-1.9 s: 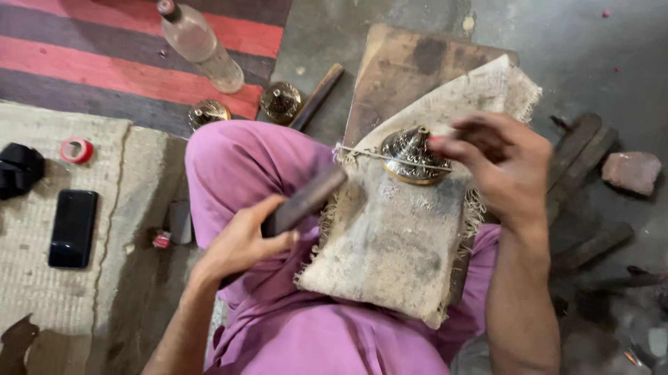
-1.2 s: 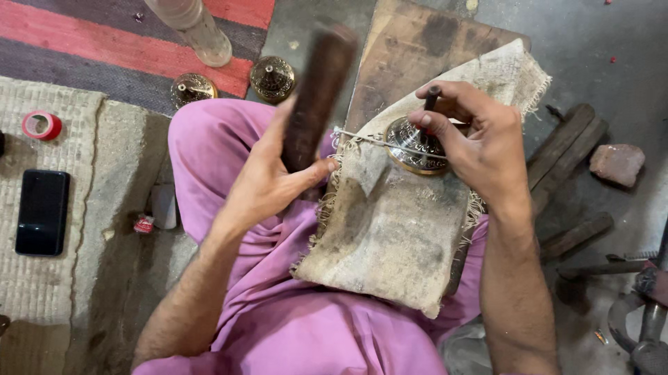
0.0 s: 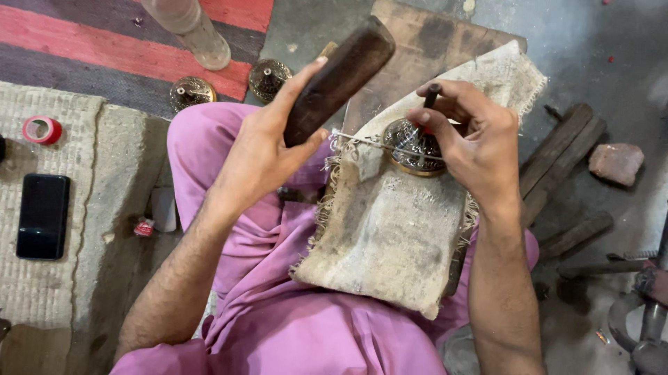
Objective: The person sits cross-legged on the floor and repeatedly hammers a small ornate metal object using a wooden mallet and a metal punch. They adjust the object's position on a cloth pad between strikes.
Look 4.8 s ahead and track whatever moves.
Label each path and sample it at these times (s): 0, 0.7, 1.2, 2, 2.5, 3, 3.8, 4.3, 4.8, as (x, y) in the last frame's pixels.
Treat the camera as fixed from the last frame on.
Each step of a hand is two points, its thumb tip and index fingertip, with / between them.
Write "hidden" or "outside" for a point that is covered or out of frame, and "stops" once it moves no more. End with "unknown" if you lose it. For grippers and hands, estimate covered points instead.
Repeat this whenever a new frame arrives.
dark wooden mallet stick: (313, 109) (325, 97) (343, 81) (353, 80) (342, 96) (318, 156) (284, 212) stops
dark metal punch: (427, 109) (430, 106) (432, 109) (444, 113) (449, 114) hidden hidden (574, 226) (504, 151)
ornate conical brass lid: (416, 147) (416, 147) (416, 147) (416, 147) (416, 147) (416, 147) (461, 164) (455, 163) (446, 165)
left hand: (325, 137)/(317, 59) (317, 115)/(346, 52) (336, 106)/(356, 43) (348, 109)/(377, 46) (336, 106)/(376, 52) (325, 184)/(334, 127) (459, 197)/(452, 120) (445, 192)/(458, 121) (424, 188)/(448, 116)
right hand: (424, 112)/(424, 90) (423, 111)/(430, 89) (428, 113)/(432, 89) (439, 117)/(441, 93) (446, 119)/(445, 96) (571, 141)/(575, 130) outside (561, 235)/(548, 220) (505, 146)/(501, 127)

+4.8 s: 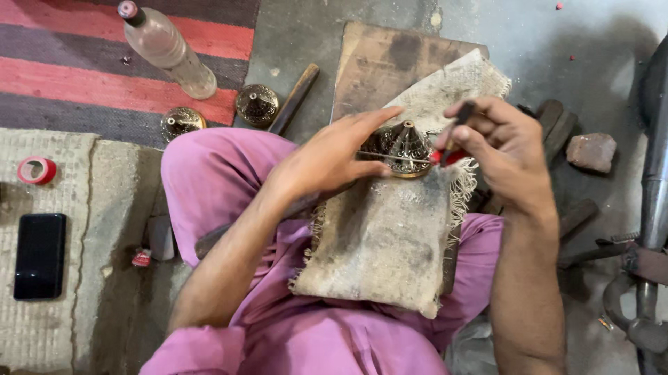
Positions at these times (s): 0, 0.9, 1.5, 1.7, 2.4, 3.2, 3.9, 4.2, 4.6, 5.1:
dark wooden mallet stick: (261, 217) (281, 182) (294, 155) (299, 133) (293, 112) (322, 84) (317, 83) (318, 72) (321, 75) (317, 87)
dark metal punch: (455, 132) (414, 109) (397, 112) (397, 113) (406, 102) (406, 101) (409, 99) stops
left hand: (388, 175)/(402, 106) (293, 202)/(284, 173) (303, 174)/(287, 139) (304, 154)/(292, 111) (281, 125)/(302, 70) (296, 106)/(320, 46) (306, 99)/(327, 41) stops
right hand: (455, 128)/(449, 111) (409, 116)/(408, 92) (394, 117)/(392, 98) (395, 118)/(392, 99) (397, 108)/(397, 89) (403, 104)/(406, 85) (406, 100)/(407, 84) (408, 102)/(406, 84) (409, 104)/(407, 87) (410, 108)/(408, 89)

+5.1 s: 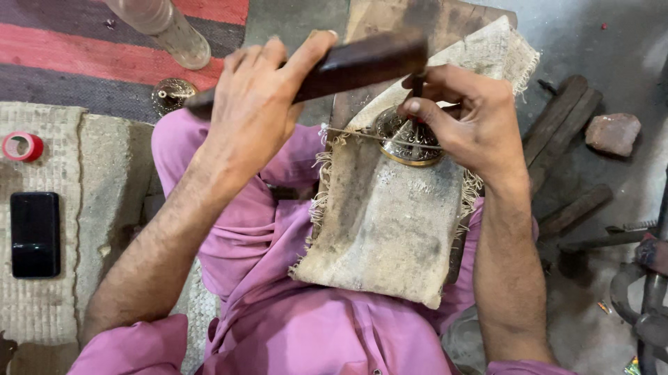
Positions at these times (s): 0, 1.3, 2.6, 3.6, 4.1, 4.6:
dark wooden mallet stick: (311, 76) (321, 83) (361, 57) (353, 42) (342, 71) (340, 76)
dark metal punch: (416, 96) (443, 95) (440, 94) (445, 94) (446, 96) (450, 95)
left hand: (302, 88)/(322, 27) (315, 109)/(327, 43) (341, 80)/(363, 13) (331, 82)/(374, 15) (326, 93)/(370, 21) (317, 95)/(362, 25)
right hand: (413, 103)/(412, 82) (433, 102)/(432, 82) (434, 102)/(433, 76) (440, 103)/(437, 83) stops

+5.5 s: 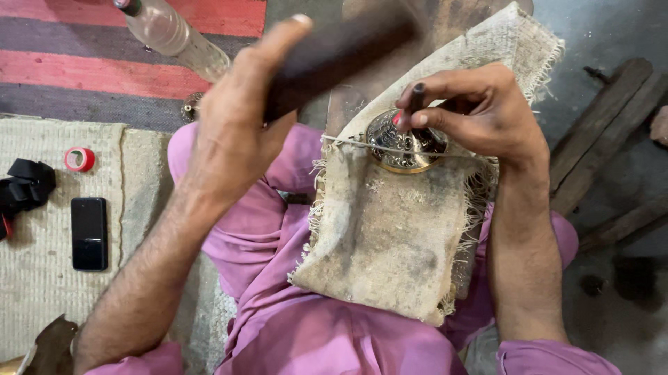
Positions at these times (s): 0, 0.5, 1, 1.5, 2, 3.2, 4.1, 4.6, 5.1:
dark wooden mallet stick: (305, 75) (301, 87) (302, 86) (305, 77) (317, 58) (271, 87) (242, 219) (242, 219) (250, 204)
dark metal punch: (413, 108) (413, 103) (409, 107) (413, 106) (414, 104) (416, 105) (545, 140) (571, 126) (384, 106)
ornate conical brass lid: (405, 141) (405, 141) (405, 141) (405, 141) (405, 141) (405, 141) (406, 147) (390, 146) (391, 143)
left hand: (284, 101)/(311, 30) (294, 115)/(292, 45) (287, 99)/(311, 22) (281, 88)/(315, 28) (294, 91)/(319, 22) (261, 94)/(304, 39) (419, 189)/(398, 112) (363, 190)/(398, 108) (262, 231)/(258, 201)
right hand: (419, 123)/(408, 101) (413, 118)/(407, 96) (409, 117)/(406, 95) (412, 118)/(408, 95) (411, 118)/(408, 95) (416, 117)/(409, 100) (559, 123)/(566, 117) (581, 112)/(588, 105) (379, 115)/(377, 93)

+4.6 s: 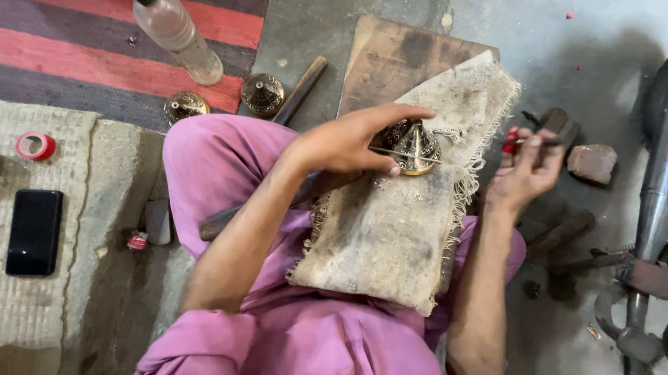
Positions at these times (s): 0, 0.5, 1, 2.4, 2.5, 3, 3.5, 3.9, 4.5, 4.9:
dark wooden mallet stick: (273, 200) (282, 189) (326, 98) (327, 73) (341, 70) (335, 71) (340, 63) (342, 61) (340, 84) (337, 86)
dark metal punch: (534, 143) (419, 110) (409, 110) (417, 106) (418, 105) (418, 107) (420, 108) (421, 108) (430, 109) (426, 112)
left hand: (397, 176)/(434, 112) (290, 215)/(283, 190) (303, 118)/(320, 66) (312, 98)/(337, 40) (314, 99)/(343, 42) (314, 93)/(347, 38) (316, 92)/(350, 43) (313, 86)/(348, 42) (343, 120)/(328, 68) (305, 90)/(345, 52)
right hand: (542, 133)/(545, 129) (414, 118)/(414, 101) (412, 117)/(409, 99) (414, 110)/(418, 94) (415, 110)/(417, 96) (413, 111)/(416, 96) (416, 112)/(417, 95) (416, 113)/(417, 95) (425, 118)/(423, 101) (424, 122)/(421, 107)

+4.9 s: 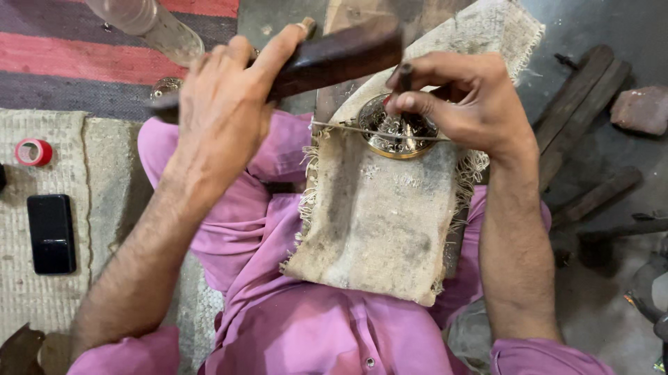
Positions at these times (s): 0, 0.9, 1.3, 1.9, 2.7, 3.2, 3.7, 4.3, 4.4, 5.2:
dark wooden mallet stick: (287, 73) (301, 45) (306, 41) (315, 45) (300, 46) (273, 169) (258, 186) (258, 186) (261, 177) (233, 79)
dark metal punch: (403, 91) (406, 87) (407, 87) (409, 87) (412, 85) (498, 67) (509, 74) (408, 79) (402, 80) (386, 84)
left hand: (258, 79)/(291, 28) (289, 79)/(294, 5) (289, 72)/(302, 3) (293, 69)/outside (283, 66)/outside (275, 196)/(278, 149) (427, 163)/(399, 85) (321, 158)/(320, 93) (286, 200)/(286, 137) (256, 100)/(230, 38)
right hand: (401, 103)/(397, 84) (399, 96)/(399, 74) (404, 95)/(401, 75) (406, 97)/(401, 78) (410, 96)/(404, 77) (494, 71)/(486, 62) (509, 75)/(508, 60) (402, 89)/(400, 69) (396, 89)/(393, 68) (387, 93)/(385, 69)

